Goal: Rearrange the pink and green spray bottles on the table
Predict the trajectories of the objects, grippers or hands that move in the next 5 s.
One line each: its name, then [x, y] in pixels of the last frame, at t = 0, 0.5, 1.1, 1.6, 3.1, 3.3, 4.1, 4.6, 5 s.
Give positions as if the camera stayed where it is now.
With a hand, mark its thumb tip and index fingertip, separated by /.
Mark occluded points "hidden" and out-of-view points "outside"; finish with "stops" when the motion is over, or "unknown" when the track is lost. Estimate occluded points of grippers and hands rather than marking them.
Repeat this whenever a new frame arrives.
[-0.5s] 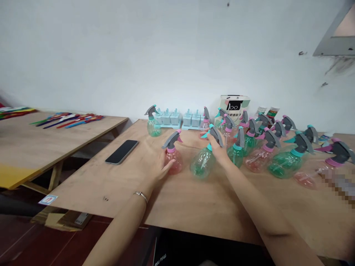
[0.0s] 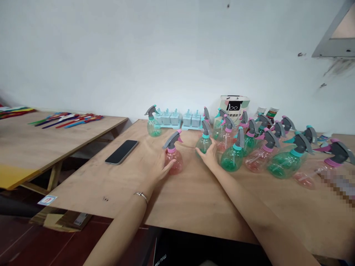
pink spray bottle: [174, 157] [175, 157] [186, 160] [187, 157] [197, 166] [198, 168] [195, 165] [203, 157] [209, 154]
light green spray bottle: [154, 124] [154, 124] [154, 124] hidden [171, 154] stops
left hand: [174, 159]/[169, 146] [177, 162]/[171, 147] [159, 139]/[155, 135] unknown
right hand: [197, 146]/[210, 135] [199, 146]/[213, 134] [179, 146]/[179, 142] [179, 153]/[178, 143] [199, 132]/[196, 139] [198, 134]/[197, 140] [196, 137]/[193, 141] [196, 139]/[198, 138] [206, 138]/[211, 130]

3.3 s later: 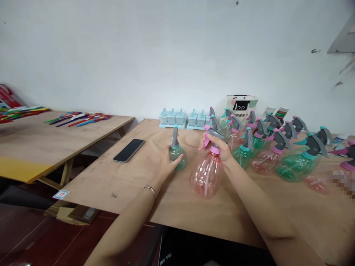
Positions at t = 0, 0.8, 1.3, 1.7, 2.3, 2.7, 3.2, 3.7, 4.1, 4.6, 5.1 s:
pink spray bottle: [207, 169] [204, 166] [211, 158] [216, 154] stops
light green spray bottle: [177, 154] [177, 153] [177, 153] [177, 154] [177, 154] [179, 154] [192, 148] [198, 154] [199, 153] [196, 151] [191, 152]
left hand: [182, 154]/[175, 146] [182, 154]/[175, 145] [183, 154]/[175, 146] [183, 156]/[175, 146] [181, 154]/[173, 140] [185, 148]/[178, 129] [196, 124]/[198, 123] [207, 126]/[208, 133] [207, 128]/[208, 134] [203, 123]/[202, 134] [201, 126]/[198, 136]
right hand: [206, 134]/[204, 141] [204, 137]/[200, 141] [202, 140]/[204, 138] [212, 138]/[218, 130] [213, 148]/[219, 135] [209, 164]/[220, 150] stops

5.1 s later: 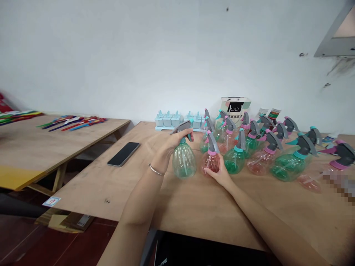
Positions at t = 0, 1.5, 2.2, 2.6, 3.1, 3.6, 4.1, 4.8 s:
green spray bottle: [206, 140] [206, 140] [206, 140] [208, 138] [211, 156] stops
pink spray bottle: [211, 158] [206, 161] [190, 169] [185, 173] [186, 178] [191, 181] [192, 178] [190, 178]
light green spray bottle: [184, 154] [154, 124] stops
left hand: [194, 128]/[192, 139] [160, 130]/[154, 125] [194, 158]/[192, 147] [190, 155]/[191, 151] [194, 151]/[194, 153] [193, 151]/[193, 155] [190, 149]/[192, 151] [179, 147]/[181, 155]
right hand: [204, 168]/[213, 152] [199, 172]/[207, 152] [204, 160]/[205, 150] [199, 143]/[216, 137] [204, 163]/[215, 150] stops

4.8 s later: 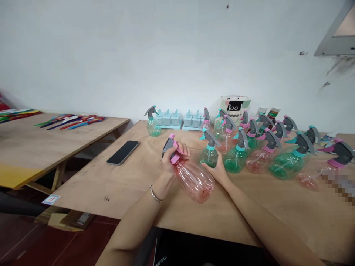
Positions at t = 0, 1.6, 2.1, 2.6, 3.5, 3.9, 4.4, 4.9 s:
green spray bottle: [209, 153] [209, 155] [209, 155] [209, 155] [184, 163] [183, 164] [186, 180] [193, 178]
pink spray bottle: [190, 176] [141, 145] [144, 131] stops
pale pink spray bottle: [206, 123] [206, 123] [206, 123] [206, 123] [206, 127] [205, 129] [215, 160] [214, 159]
left hand: [179, 145]/[180, 153] [150, 139]/[133, 137] [153, 138]/[139, 130] [161, 135]/[148, 127] [182, 146]/[179, 139] [187, 149]/[181, 139] [187, 153]/[190, 146] [187, 144]/[188, 150]
right hand: [202, 163]/[213, 149] [201, 164]/[212, 150] [201, 165]/[211, 150] [201, 165]/[212, 149] [198, 133]/[210, 129] [197, 135]/[211, 130] [208, 167]/[217, 155] [207, 167]/[217, 155]

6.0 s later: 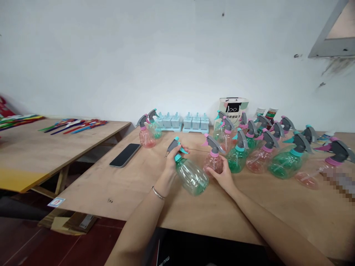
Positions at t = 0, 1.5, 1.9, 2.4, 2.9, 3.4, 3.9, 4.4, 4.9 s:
green spray bottle: [189, 171] [132, 149] [135, 147] [138, 144] stops
pale pink spray bottle: [214, 160] [212, 162] [213, 161] [211, 161] [204, 160] [199, 168] [203, 177] [202, 177] [197, 174]
dark green spray bottle: [237, 157] [237, 157] [237, 157] [237, 157] [237, 157] [236, 157] [225, 156] stops
left hand: [183, 144]/[184, 147] [144, 150]/[124, 146] [146, 148]/[127, 147] [132, 136]/[116, 137] [212, 153]/[200, 136] [200, 151]/[199, 146] [203, 154]/[203, 156] [201, 153]/[201, 155] [193, 149]/[195, 152]
right hand: [207, 168]/[216, 155] [206, 169]/[215, 156] [207, 169]/[215, 156] [208, 169]/[213, 155] [209, 172]/[208, 157] [227, 157]/[246, 148] [220, 160]/[234, 149] stops

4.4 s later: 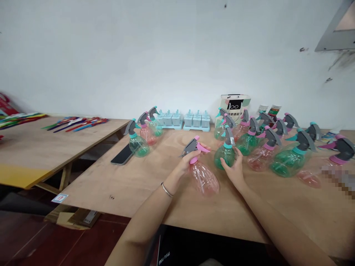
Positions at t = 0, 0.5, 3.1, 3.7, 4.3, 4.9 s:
pale pink spray bottle: [202, 174] [197, 172] [126, 156] stops
dark green spray bottle: [225, 154] [225, 154] [222, 156] [211, 162] [206, 170] [202, 180]
pink spray bottle: [227, 124] [227, 124] [227, 124] [227, 124] [229, 136] [229, 148]
left hand: [201, 151]/[202, 153] [194, 147]/[195, 150] [126, 152]/[115, 156] [224, 160]/[207, 138] [206, 152]/[207, 142] [205, 156]/[210, 155]
right hand: [221, 158]/[233, 147] [221, 158]/[233, 147] [219, 160]/[228, 149] [209, 171]/[215, 156] [220, 140]/[234, 133] [218, 157]/[232, 146]

